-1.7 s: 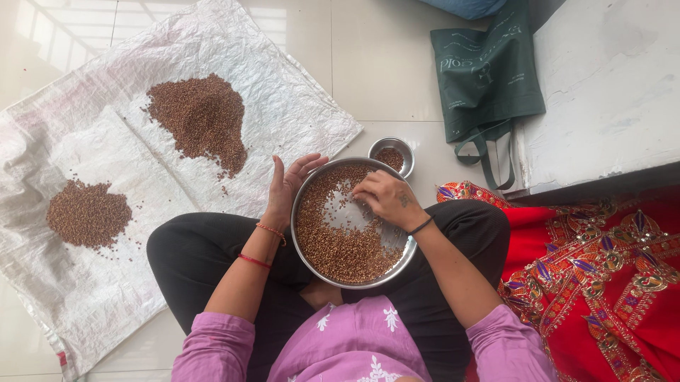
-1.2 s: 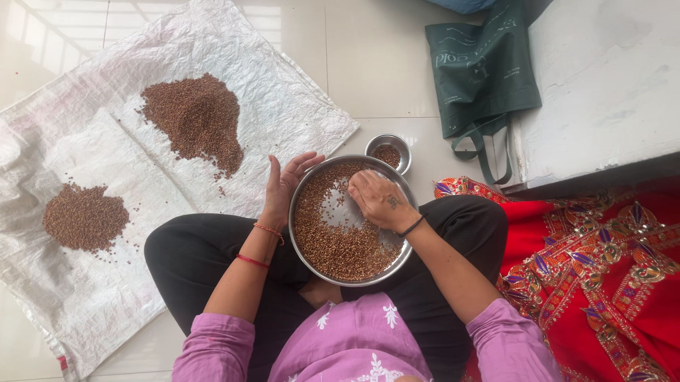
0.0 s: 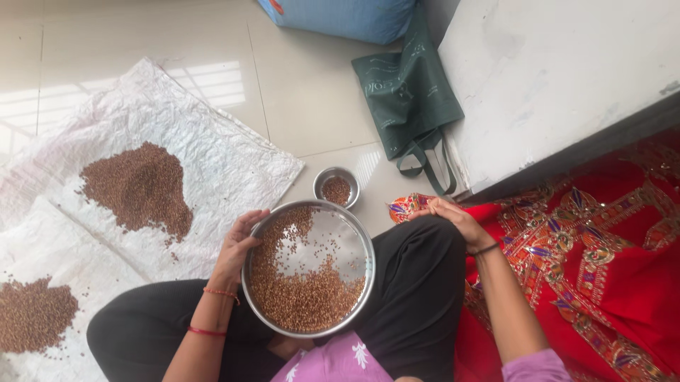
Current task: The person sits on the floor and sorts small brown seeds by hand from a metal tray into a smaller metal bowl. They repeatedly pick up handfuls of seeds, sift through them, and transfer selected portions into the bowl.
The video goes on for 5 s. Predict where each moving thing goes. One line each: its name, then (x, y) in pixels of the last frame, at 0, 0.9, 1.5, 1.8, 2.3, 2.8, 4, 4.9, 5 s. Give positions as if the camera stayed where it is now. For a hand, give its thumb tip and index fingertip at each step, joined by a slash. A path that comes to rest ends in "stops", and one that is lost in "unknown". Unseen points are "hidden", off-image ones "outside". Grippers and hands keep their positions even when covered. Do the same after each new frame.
round metal tray of brown seeds: (308, 270) (308, 283) (317, 288) (321, 283) (314, 272) (303, 245) hidden (227, 216) (229, 230)
left hand: (259, 242)/(262, 213) (257, 257)/(263, 229) (260, 261)/(262, 233) (235, 239)/(235, 231) (212, 287)/(208, 293) (93, 320)/(85, 310) outside outside outside/(28, 235)
right hand: (436, 203)/(429, 216) (326, 179)/(326, 178) (309, 217)/(305, 213) (309, 214)/(306, 215) (314, 203)/(315, 212) (310, 184)/(308, 193) unknown

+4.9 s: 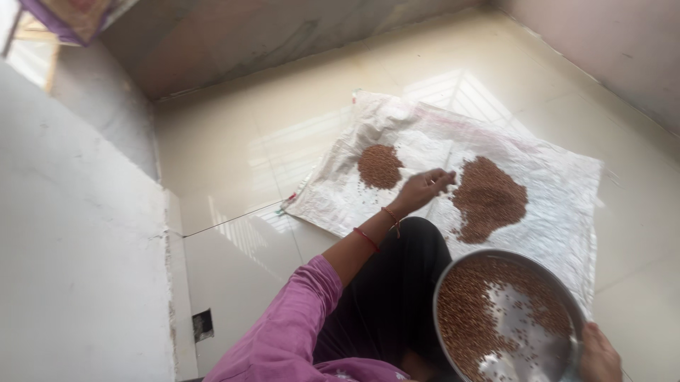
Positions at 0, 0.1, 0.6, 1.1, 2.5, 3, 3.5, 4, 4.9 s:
round metal tray of brown seeds: (510, 324) (495, 327) (507, 375) outside outside outside outside outside outside
left hand: (450, 174)/(452, 185) (471, 193)/(479, 201) (527, 299)/(540, 296) (527, 322)/(553, 318) (529, 296)/(554, 309) (530, 295)/(554, 309) (526, 296)/(551, 309) (531, 299)/(556, 317) (534, 303)/(548, 305)
right hand: (586, 314)/(586, 315) (576, 318)/(575, 316) outside outside (578, 368)/(580, 350) (562, 354)/(565, 352) (542, 348)/(546, 347) (535, 352)/(534, 357) (604, 375)/outside

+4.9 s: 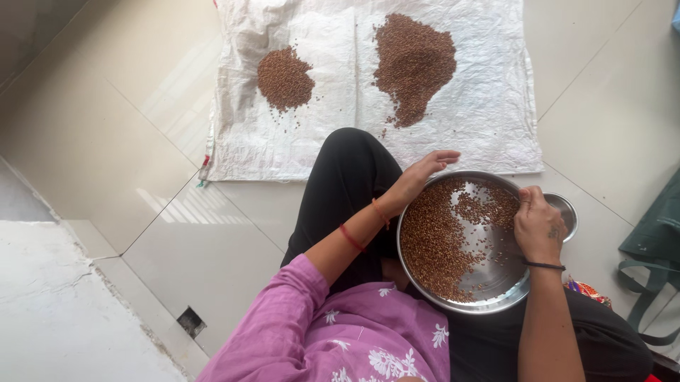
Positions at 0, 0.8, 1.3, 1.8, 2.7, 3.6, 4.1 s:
round metal tray of brown seeds: (466, 242) (461, 235) (457, 240) (449, 245) stops
left hand: (442, 162)/(458, 154) (306, 197)/(303, 191) (433, 150)/(437, 138) (454, 176)/(468, 174) stops
right hand: (522, 190)/(524, 195) (514, 181)/(513, 186) (510, 186)/(507, 190) (503, 194)/(500, 194) (487, 210)/(489, 206) (460, 206)/(462, 204) (477, 204)/(479, 210)

